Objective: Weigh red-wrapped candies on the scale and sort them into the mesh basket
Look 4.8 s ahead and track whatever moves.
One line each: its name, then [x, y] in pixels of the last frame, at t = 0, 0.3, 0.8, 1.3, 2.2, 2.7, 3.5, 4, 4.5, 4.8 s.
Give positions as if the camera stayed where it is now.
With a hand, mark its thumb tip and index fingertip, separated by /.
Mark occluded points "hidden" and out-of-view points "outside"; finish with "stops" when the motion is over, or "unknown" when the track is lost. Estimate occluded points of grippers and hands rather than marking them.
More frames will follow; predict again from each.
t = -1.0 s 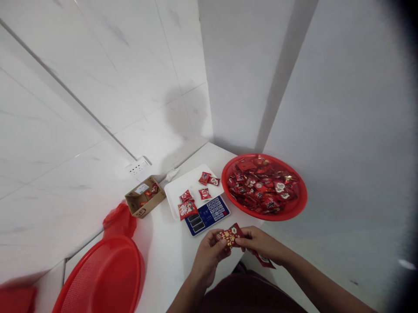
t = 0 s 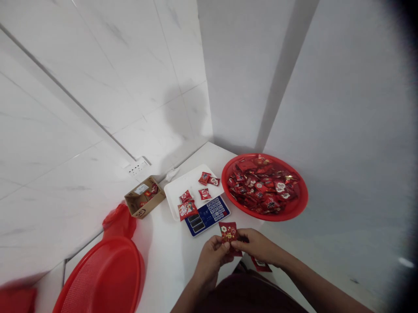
dark red packet with gold lettering: [230, 237] [231, 240] [230, 241] [228, 244] [210, 248] [209, 243] [210, 248] [208, 253] stops
left hand: [230, 242]/[230, 242] [234, 246]/[231, 246] [234, 246]/[234, 243] [230, 238]/[231, 234] [212, 238]/[211, 237] [212, 234]/[210, 234] [213, 239]/[211, 237] [210, 242]/[208, 241] [213, 242]/[210, 242] [213, 241]/[212, 241]
right hand: [232, 243]/[230, 245] [233, 246]/[230, 248] [232, 248]/[232, 251] [235, 251]/[236, 257] [250, 183]/[251, 172] [269, 201]/[261, 199] [268, 192]/[267, 190] [258, 204]/[264, 189] unknown

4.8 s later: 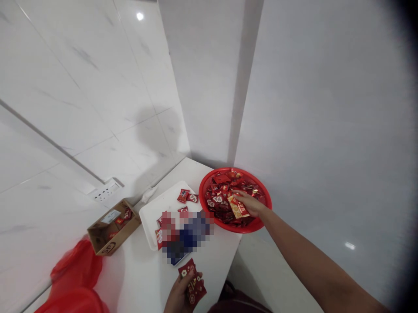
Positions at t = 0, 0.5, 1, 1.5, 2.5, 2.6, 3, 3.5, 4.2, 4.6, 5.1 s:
dark red packet with gold lettering: [193, 283] [191, 285] [189, 265] [185, 265] [185, 288] [182, 288] [183, 288] [211, 265] hidden hidden hidden
yellow and red snack packet: [238, 206] [237, 208] [211, 256] [205, 255] [249, 217] stops
red and white candy packet: [164, 220] [164, 220] [164, 220] [164, 220] [164, 220] [164, 220] [164, 220] [164, 220] [165, 217] [168, 229] [220, 264]
left hand: [195, 269]/[193, 269] [194, 269]/[192, 270] [198, 256]/[196, 248] [194, 256]/[191, 252] [185, 274]/[185, 274] [183, 275]/[183, 275] [182, 274]/[183, 274] [206, 263]/[198, 247] [166, 219]/[164, 211] [175, 229]/[165, 217] [224, 284]/[212, 251]
right hand: [233, 195]/[231, 191] [233, 206]/[229, 199] [205, 258]/[198, 247] [209, 256]/[205, 255] [230, 231]/[226, 224] [232, 231]/[228, 224] [229, 230]/[226, 223] [208, 249]/[210, 249] [229, 232]/[229, 221] [224, 233]/[223, 221] [216, 266]/[209, 254]

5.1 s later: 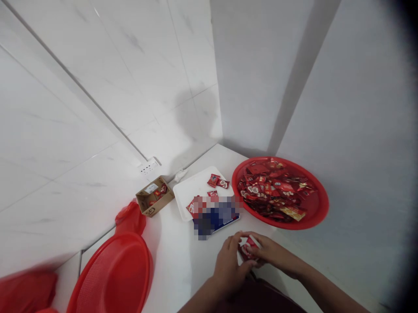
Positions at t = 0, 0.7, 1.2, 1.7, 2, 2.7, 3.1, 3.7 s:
red mesh basket: [113, 279] [113, 279] [113, 279] [113, 279] [113, 279] [105, 297] [114, 295] [141, 287]
red and white candy packet: [248, 247] [281, 202] stops
small red candy with purple print: [214, 180] [214, 180] [214, 180] [200, 189] stops
dark red candy with white emblem: [223, 183] [223, 183] [224, 184] [216, 189] [211, 193] stops
left hand: [253, 263]/[242, 232] [234, 266]/[227, 244] [220, 263]/[215, 245] [212, 258]/[209, 244] [187, 253]/[182, 240] [154, 269]/[145, 260] [165, 271]/[163, 255] [186, 306]/[191, 273]
right hand: [246, 246]/[238, 235] [260, 221]/[263, 213] [223, 185]/[220, 179] [201, 192]/[200, 186] [236, 201]/[236, 190] [262, 227]/[260, 213] [262, 230]/[263, 216] [220, 220]/[223, 213]

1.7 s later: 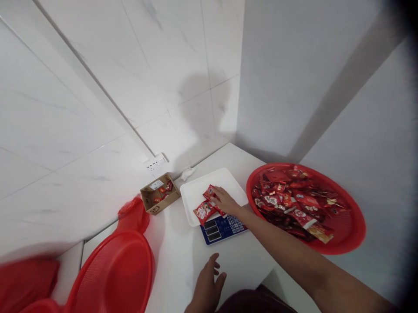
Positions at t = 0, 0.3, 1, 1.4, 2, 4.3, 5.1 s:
red mesh basket: [114, 277] [114, 277] [104, 312] [114, 309] [145, 302] hidden hidden
left hand: [222, 274]/[217, 255] [194, 263]/[189, 247] [157, 276]/[147, 264] [168, 279]/[167, 261] outside/[197, 285] unknown
right hand: [212, 197]/[211, 189] [252, 211]/[252, 198] [280, 244]/[278, 228] [280, 248]/[281, 231] [234, 232]/[236, 223] [216, 201]/[210, 197] [271, 213]/[272, 198]

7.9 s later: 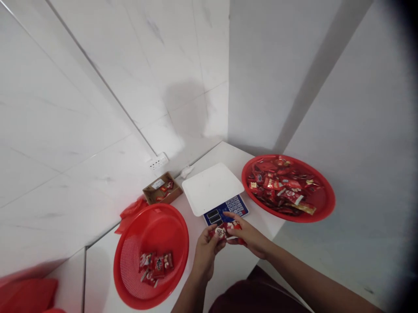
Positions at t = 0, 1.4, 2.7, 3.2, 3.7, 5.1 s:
small bunch of red candies: [230, 232] [224, 246] [200, 191] stops
left hand: [220, 231]/[219, 225] [210, 241]/[217, 239] [201, 200]/[202, 200] [213, 236]/[214, 237] [214, 236]/[214, 236] [216, 243]/[222, 239]
right hand: [226, 229]/[223, 215] [227, 241]/[226, 222] [262, 201]/[261, 193] [261, 200]/[260, 190] [268, 190]/[268, 189] [226, 255]/[223, 244]

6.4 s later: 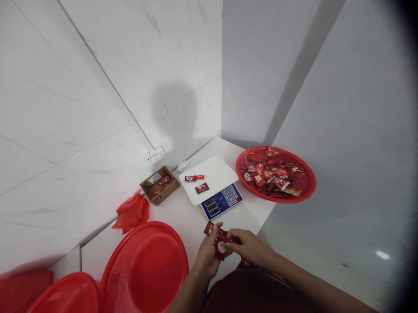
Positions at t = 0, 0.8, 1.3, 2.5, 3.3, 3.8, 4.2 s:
bright red candy with round white label: [222, 248] [228, 228] [230, 234] [207, 179] stops
dark maroon candy packets: [211, 230] [212, 236] [212, 236] [210, 241] [222, 247] [217, 245] [218, 244]
left hand: [215, 224]/[221, 223] [225, 238]/[223, 226] [224, 236]/[224, 236] [218, 239]/[218, 239] [229, 245]/[230, 240] [225, 243]/[226, 241] [215, 235]/[220, 234]
right hand: [227, 244]/[228, 245] [233, 223]/[235, 228] [229, 225]/[232, 233] [226, 220]/[227, 223] [223, 233]/[220, 233] [223, 237]/[221, 237] [228, 231]/[228, 238]

